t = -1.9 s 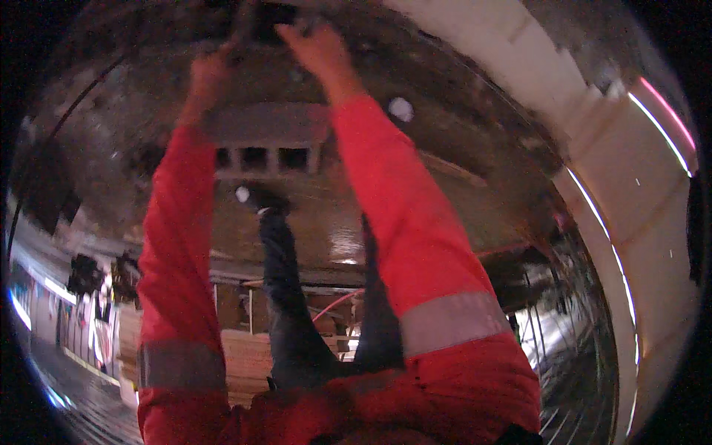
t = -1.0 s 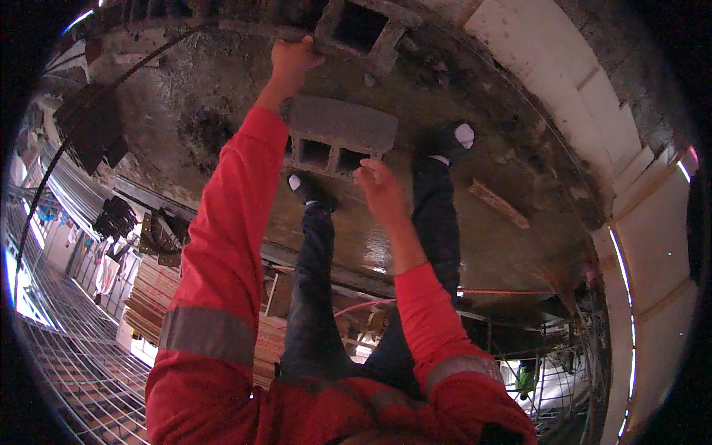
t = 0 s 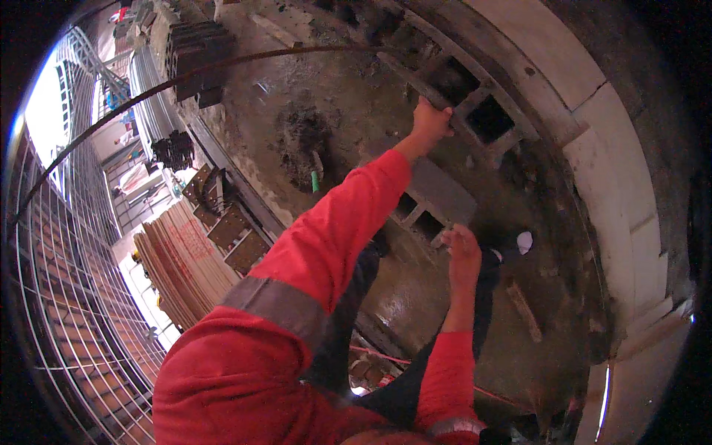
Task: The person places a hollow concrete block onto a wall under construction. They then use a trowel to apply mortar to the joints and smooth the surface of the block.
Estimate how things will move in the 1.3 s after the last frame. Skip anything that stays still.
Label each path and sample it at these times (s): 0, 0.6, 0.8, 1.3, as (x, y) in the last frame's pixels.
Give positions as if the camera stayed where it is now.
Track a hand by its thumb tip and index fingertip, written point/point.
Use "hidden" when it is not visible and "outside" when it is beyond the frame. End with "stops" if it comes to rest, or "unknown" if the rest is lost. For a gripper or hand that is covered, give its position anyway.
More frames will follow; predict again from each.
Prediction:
left hand: (450, 110)/(439, 97) (449, 110)/(436, 96) (451, 110)/(435, 99) (172, 80)/(189, 79)
right hand: (455, 234)/(455, 228) (481, 177)/(501, 170) (504, 132)/(515, 148) (503, 132)/(511, 148)

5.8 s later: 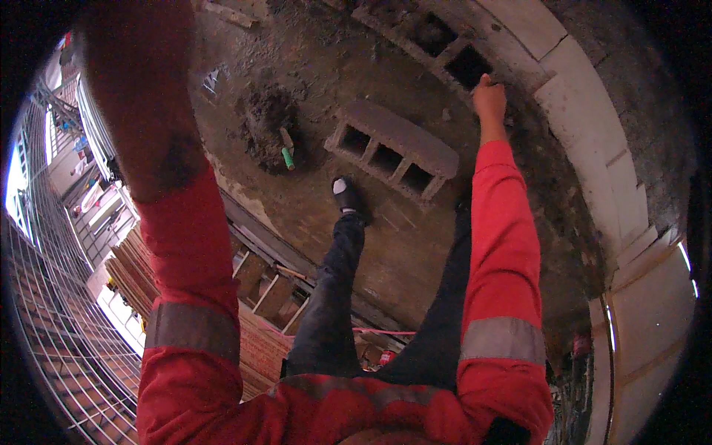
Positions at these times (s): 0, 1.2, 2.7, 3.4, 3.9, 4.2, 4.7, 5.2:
hollow concrete block: (434, 39) (430, 40) (469, 40) (457, 40) (458, 43) (458, 46) (469, 41) (461, 42)
right hand: (485, 73)/(497, 88) (491, 73)/(496, 89) (514, 91)/(517, 81) (495, 84)/(508, 94) (494, 86)/(510, 92) (492, 83)/(505, 94) (502, 90)/(506, 83) (496, 84)/(510, 88)

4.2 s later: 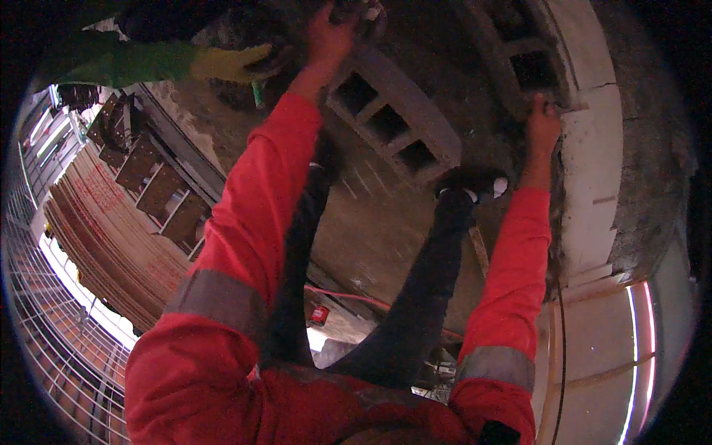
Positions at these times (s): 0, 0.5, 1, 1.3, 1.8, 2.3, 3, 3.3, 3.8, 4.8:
hollow concrete block: (516, 39) (525, 39) (518, 36) (522, 42) (517, 40) (517, 35) (522, 39) (527, 46) (532, 63) (528, 83)
small stone: hidden hidden (311, 28) (441, 78) (439, 58) (306, 9) hidden hidden hidden hidden
left hand: (356, 28)/(351, 16) (345, 7)/outside (330, 18)/(315, 6) (440, 84)/(434, 70) (440, 66)/(433, 51) (307, 13)/(307, 1) (363, 2)/outside (369, 5)/outside (440, 36)/(434, 20) (479, 60)/(474, 44)

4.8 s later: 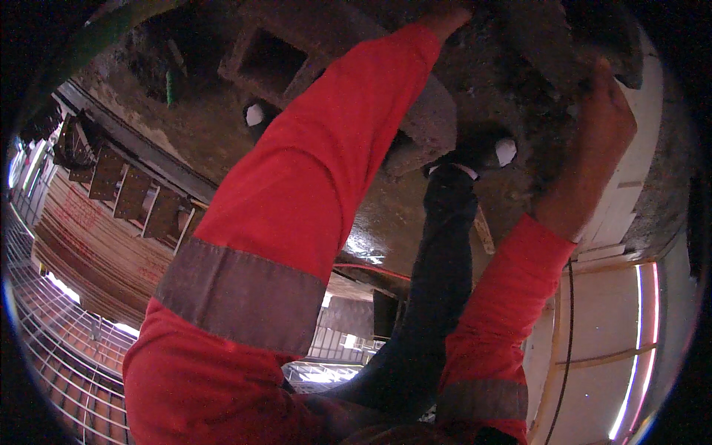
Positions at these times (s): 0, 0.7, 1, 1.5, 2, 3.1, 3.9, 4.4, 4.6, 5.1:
green-handled trowel: (172, 70) (172, 70) (172, 70) (172, 70) (172, 70) (172, 70) (172, 70) (167, 72) (175, 40) (197, 21)
left hand: outside outside outside outside outside (281, 203)/(258, 175) (248, 254)/(235, 238) (222, 295)/(224, 256) (229, 302)/(238, 277) (246, 325)/(263, 304)
right hand: (595, 61)/(600, 68) (593, 63)/(597, 74) (602, 62)/(597, 71) (602, 63)/(596, 75) (603, 68)/(595, 76) (452, 214)/(457, 199) (342, 202)/(361, 201) (176, 72)/(203, 71) (205, 54)/(224, 35) (234, 43)/(246, 31)

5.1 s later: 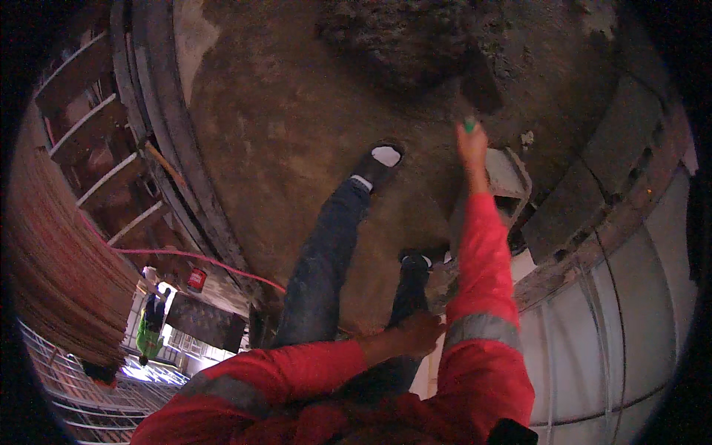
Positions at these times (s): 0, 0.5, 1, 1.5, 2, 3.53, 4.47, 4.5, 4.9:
green-handled trowel: (478, 95) (452, 86) (467, 87) (443, 120) (440, 115) (421, 113) (488, 294) (489, 292) (484, 289)
left hand: (434, 345)/(440, 330) (417, 347)/(418, 338) (427, 340)/(425, 331) (431, 336)/(431, 326) (433, 336)/(432, 327) (395, 342)/(404, 330) (343, 296)/(334, 288) (340, 296)/(330, 289) (343, 299)/(336, 294)
right hand: (457, 127)/(465, 128) (436, 90)/(439, 95) (446, 115)/(459, 109) (454, 141)/(468, 151) (459, 137)/(469, 148) (405, 114)/(408, 119) (472, 297)/(472, 293) (476, 295)/(474, 291) (472, 287)/(474, 287)

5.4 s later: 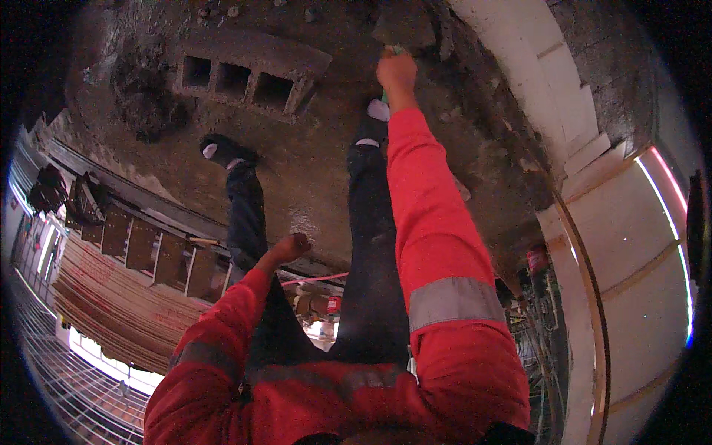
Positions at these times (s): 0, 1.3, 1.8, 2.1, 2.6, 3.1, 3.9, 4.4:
green-handled trowel: (400, 33) (213, 113) (157, 125) (165, 137) (310, 134) (484, 113) (378, 45) (350, 70)
left hand: (311, 246)/(305, 245) (258, 252)/(261, 247) (218, 263)/(224, 254) (236, 262)/(240, 250) (272, 264)/(272, 256) (270, 254)/(269, 248) (280, 263)/(278, 257) (290, 262)/(289, 257)
right hand: (387, 51)/(396, 57) (215, 133)/(221, 137) (157, 131)/(158, 132) (165, 144)/(169, 143) (308, 165)/(324, 164) (479, 126)/(491, 126) (383, 35)/(367, 44) (353, 65)/(344, 78)

